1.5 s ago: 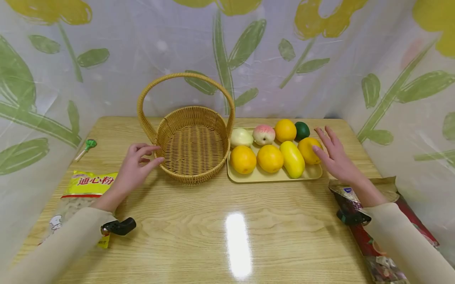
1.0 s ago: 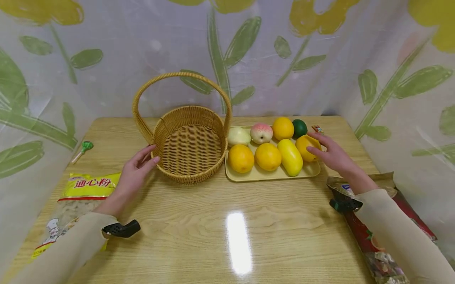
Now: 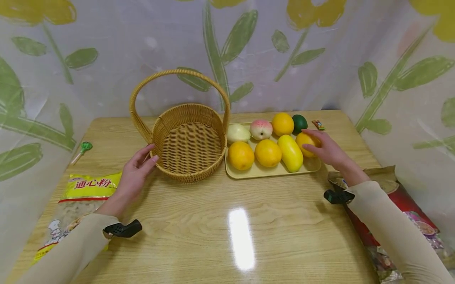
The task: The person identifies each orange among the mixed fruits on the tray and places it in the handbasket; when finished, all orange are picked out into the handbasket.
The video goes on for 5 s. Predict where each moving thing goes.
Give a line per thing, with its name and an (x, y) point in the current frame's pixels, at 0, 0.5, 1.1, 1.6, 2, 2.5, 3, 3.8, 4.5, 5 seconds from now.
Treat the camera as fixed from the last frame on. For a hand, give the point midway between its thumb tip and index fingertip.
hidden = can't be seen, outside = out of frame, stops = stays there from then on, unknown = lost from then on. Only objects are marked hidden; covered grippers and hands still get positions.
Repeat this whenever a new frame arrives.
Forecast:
orange: (307, 144) (307, 145) (301, 124) (261, 129) (227, 140) (195, 127) (188, 126) (180, 131) stops
right hand: (296, 138) (296, 137) (291, 117) (251, 124) (216, 132) (184, 118) (178, 117) (170, 123) (175, 135) (230, 135)

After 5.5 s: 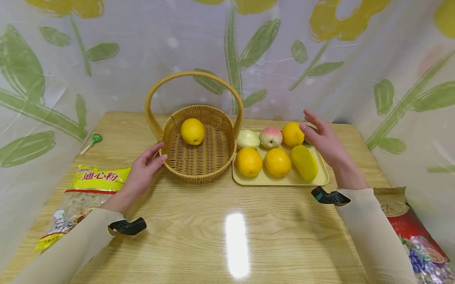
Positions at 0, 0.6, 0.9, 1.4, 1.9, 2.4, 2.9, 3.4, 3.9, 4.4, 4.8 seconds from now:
orange: (293, 134) (293, 134) (293, 134) (293, 134) (293, 134) (292, 133) (291, 134) (293, 131) (299, 124) (295, 126) (286, 133)
right hand: (295, 118) (296, 120) (294, 119) (288, 123) (285, 127) (283, 128) (280, 129) (283, 127) (291, 118) (287, 122) (278, 129)

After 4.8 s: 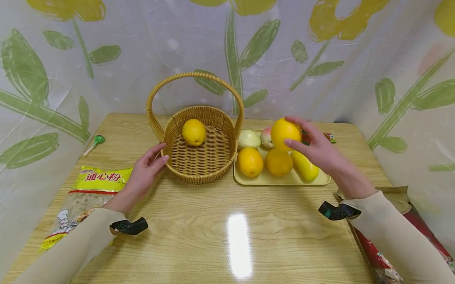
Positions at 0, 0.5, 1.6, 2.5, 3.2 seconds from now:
orange: (286, 134) (263, 142) (212, 127) stops
right hand: (279, 129) (257, 138) (202, 121) stops

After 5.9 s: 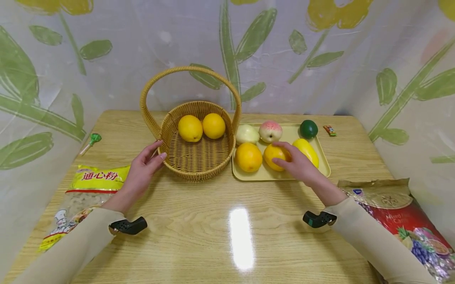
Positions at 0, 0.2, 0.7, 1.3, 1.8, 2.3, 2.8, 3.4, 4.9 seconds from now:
orange: (277, 157) (277, 157) (277, 157) (278, 157) (277, 151) (269, 134) (240, 130) (198, 125) (183, 156)
right hand: (266, 152) (266, 152) (267, 152) (268, 151) (269, 142) (261, 127) (231, 123) (188, 117) (179, 149)

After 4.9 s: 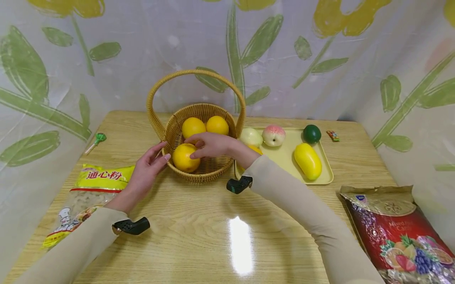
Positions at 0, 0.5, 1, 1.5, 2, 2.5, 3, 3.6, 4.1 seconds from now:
orange: (254, 152) (254, 152) (254, 152) (254, 152) (254, 152) (256, 160) (258, 161) (268, 164) (267, 164)
right hand: (183, 150) (222, 142) (270, 146) (276, 151) (259, 152) (246, 150) (245, 154) (256, 156) (255, 156)

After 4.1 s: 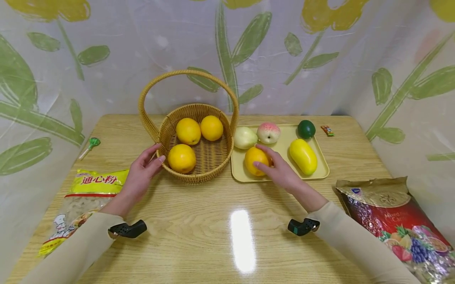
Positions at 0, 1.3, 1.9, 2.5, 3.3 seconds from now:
orange: (257, 161) (256, 153) (255, 136) (234, 134) (204, 129)
right hand: (250, 154) (249, 143) (247, 128) (224, 125) (192, 121)

